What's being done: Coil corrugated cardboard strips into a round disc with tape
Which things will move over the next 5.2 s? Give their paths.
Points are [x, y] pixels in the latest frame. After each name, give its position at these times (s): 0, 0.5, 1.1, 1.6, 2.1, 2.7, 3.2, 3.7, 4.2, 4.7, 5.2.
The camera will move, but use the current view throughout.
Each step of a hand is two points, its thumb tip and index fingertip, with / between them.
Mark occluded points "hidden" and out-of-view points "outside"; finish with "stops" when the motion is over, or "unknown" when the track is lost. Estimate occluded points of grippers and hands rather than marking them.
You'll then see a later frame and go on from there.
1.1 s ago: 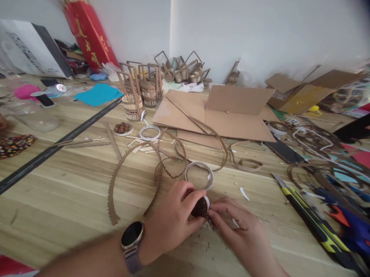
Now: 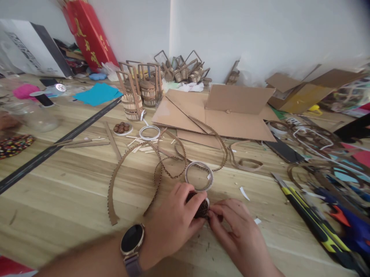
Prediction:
coiled cardboard disc: [200, 207] [200, 208] [198, 208] [200, 211] [197, 207] [199, 211] [206, 224] [201, 212] [198, 204] [197, 202] [202, 208]
white tape backing piece: [208, 202] [208, 203] [204, 200] [206, 203] [203, 200] [205, 203] [225, 191] [229, 187] stops
left hand: [194, 213]/[207, 196] [196, 215]/[206, 196] [192, 212]/[201, 197] [195, 216]/[202, 201] [193, 213]/[199, 198] [195, 215]/[201, 201] [204, 229]/[215, 202] [201, 223]/[206, 191] [200, 217]/[202, 193] [199, 215]/[203, 195] [216, 227]/[202, 200]
right hand: [211, 211]/[208, 218] [213, 209]/[209, 217] [210, 211]/[206, 213] [213, 213]/[210, 221] [211, 208]/[210, 211] [212, 211]/[210, 219] [230, 195]/[230, 199] [238, 190]/[233, 191] [222, 214]/[219, 215] [218, 223]/[213, 224] [222, 220]/[221, 225]

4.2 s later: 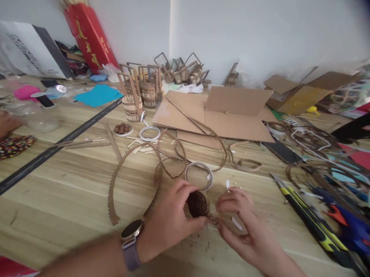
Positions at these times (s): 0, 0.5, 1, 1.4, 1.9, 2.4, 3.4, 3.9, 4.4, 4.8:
coiled cardboard disc: [198, 204] [197, 202] [202, 207] [199, 199] [201, 205] [203, 210] [205, 221] [204, 220] [198, 212] [189, 198]
left hand: [200, 217]/[202, 193] [199, 215]/[202, 195] [216, 226]/[202, 200] [206, 201]/[199, 189] [209, 205]/[201, 193] [212, 214]/[203, 198] [213, 221]/[213, 215] [219, 238]/[216, 230] [215, 231]/[210, 209] [201, 203]/[194, 189]
right hand: [222, 214]/[218, 214] [218, 223]/[213, 223] [221, 219]/[220, 224] [224, 215]/[225, 223] [224, 211]/[222, 216] [218, 211]/[219, 217] [220, 223]/[206, 205] [213, 228]/[208, 226] [214, 205]/[207, 201] [210, 208]/[205, 204]

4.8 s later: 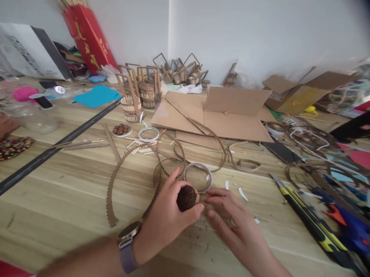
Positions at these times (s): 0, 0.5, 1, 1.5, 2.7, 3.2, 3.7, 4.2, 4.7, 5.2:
coiled cardboard disc: [187, 199] [200, 223] [196, 214] [194, 210] [201, 227] [204, 234] [204, 238] [205, 245] [205, 245] [202, 228]
long corrugated cardboard strip: [175, 176] [203, 158] [272, 177] [254, 178] [253, 170] [268, 172] [263, 168] [249, 154] [226, 158] [245, 162]
left hand: [200, 204]/[193, 190] [212, 244]/[207, 206] [205, 231]/[200, 204] [205, 223]/[198, 198] [214, 255]/[209, 213] [218, 269]/[213, 221] [216, 269]/[212, 221] outside/[220, 227] outside/[217, 229] [220, 264]/[212, 213]
right hand: [209, 209]/[203, 204] [218, 207]/[207, 192] [235, 195]/[226, 190] [250, 183]/[252, 166] [225, 212]/[211, 192] [224, 205]/[215, 192] [226, 208]/[212, 197] [219, 211]/[205, 197] [215, 208]/[203, 197] [223, 203]/[214, 198]

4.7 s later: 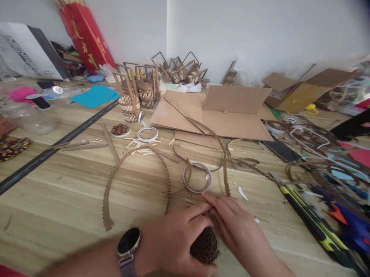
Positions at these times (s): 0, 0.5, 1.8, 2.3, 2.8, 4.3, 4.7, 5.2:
coiled cardboard disc: [204, 245] [201, 229] [196, 210] [196, 210] [196, 209] [194, 212] [193, 214] [198, 209]
long corrugated cardboard strip: [225, 158] [245, 161] [338, 255] [340, 252] [331, 233] [318, 256] [293, 244] [299, 239]
left hand: outside/[216, 229] [219, 266]/[212, 214] [210, 213]/[210, 207] [210, 213]/[210, 207] [206, 209]/[208, 206] [204, 221]/[208, 208] [202, 220]/[205, 206] [206, 212]/[203, 199]
right hand: [214, 209]/[202, 197] [223, 204]/[214, 198] [218, 215]/[210, 199] [216, 214]/[211, 207] [220, 209]/[216, 204] [209, 220]/[205, 217] [209, 225]/[204, 220] [215, 215]/[208, 209]

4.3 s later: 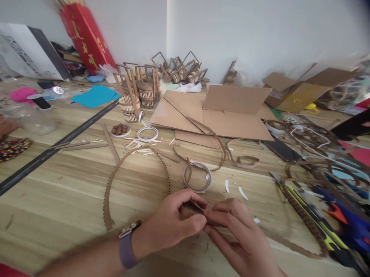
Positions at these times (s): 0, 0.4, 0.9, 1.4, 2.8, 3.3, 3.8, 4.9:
coiled cardboard disc: [194, 212] [194, 213] [198, 208] [199, 208] [204, 212] [203, 212] [205, 210] [205, 204]
long corrugated cardboard strip: [318, 255] [292, 243] [299, 238] [294, 242] [291, 235] [297, 229] [299, 219] [285, 205]
left hand: [204, 220]/[208, 208] [202, 219]/[205, 206] [206, 211]/[203, 198] [205, 214]/[203, 200] [209, 214]/[205, 201] [203, 211]/[210, 210] [201, 212]/[208, 207] [200, 204]/[202, 203]
right hand: [209, 219]/[205, 216] [209, 225]/[204, 219] [215, 214]/[209, 209] [213, 216]/[208, 209] [215, 219]/[209, 207] [211, 216]/[206, 209] [213, 214]/[207, 206] [213, 209]/[209, 208]

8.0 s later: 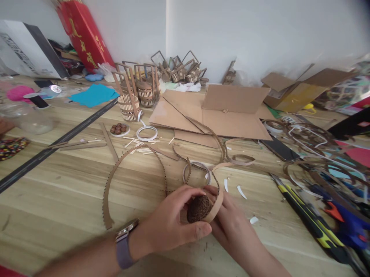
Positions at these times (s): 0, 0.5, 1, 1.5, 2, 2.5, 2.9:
coiled cardboard disc: [199, 209] [199, 209] [195, 204] [188, 195] [193, 205] [194, 208] [195, 210]
long corrugated cardboard strip: [219, 166] [218, 166] [216, 166] [204, 161] [209, 163] [211, 163] [213, 163]
thin white tape roll: [197, 176] [200, 183] [204, 182] [204, 187] [200, 188] [202, 185] [207, 188]
left hand: [214, 231]/[211, 198] [213, 230]/[209, 198] [210, 223]/[204, 194] [200, 205]/[194, 182] [206, 223]/[199, 192] [208, 227]/[203, 196] [211, 235]/[204, 197]
right hand: [205, 209]/[198, 195] [208, 205]/[202, 200] [217, 199]/[208, 200] [216, 201]/[210, 201] [216, 203]/[209, 203] [217, 202]/[208, 198] [225, 205]/[217, 200]

